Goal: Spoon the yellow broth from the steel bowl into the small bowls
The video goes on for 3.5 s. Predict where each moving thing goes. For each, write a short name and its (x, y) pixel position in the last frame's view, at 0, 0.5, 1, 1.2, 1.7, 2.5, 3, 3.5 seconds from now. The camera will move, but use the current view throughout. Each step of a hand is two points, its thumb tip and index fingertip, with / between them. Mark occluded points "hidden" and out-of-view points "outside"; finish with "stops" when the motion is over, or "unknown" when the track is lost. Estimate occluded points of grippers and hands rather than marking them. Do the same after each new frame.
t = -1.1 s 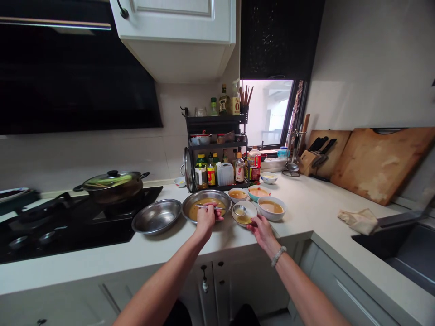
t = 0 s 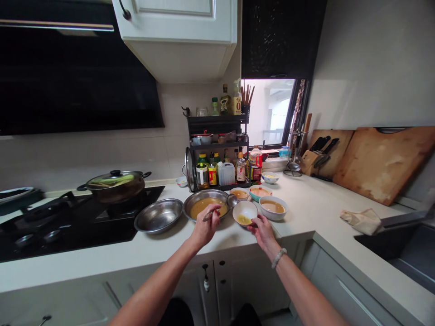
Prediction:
metal spoon: (222, 207) (233, 213) (227, 213) (225, 210) (203, 200) (224, 210) (237, 215) (226, 212)
left hand: (215, 211)/(222, 209) (229, 211)/(234, 212) (216, 208)/(220, 206) (213, 206)/(217, 204) (195, 199)/(198, 196) (219, 214)/(225, 212) (233, 216)/(239, 216) (216, 206)/(219, 205)

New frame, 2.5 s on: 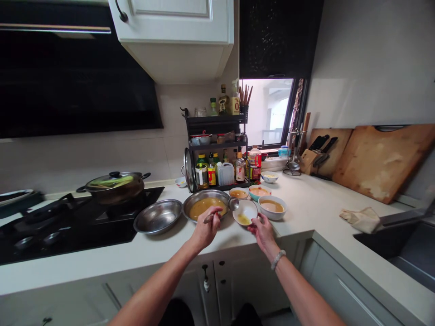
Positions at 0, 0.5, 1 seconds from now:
metal spoon: (223, 210) (235, 215) (225, 212)
left hand: (218, 214)/(224, 212) (232, 216)/(237, 216) (215, 206)/(218, 205)

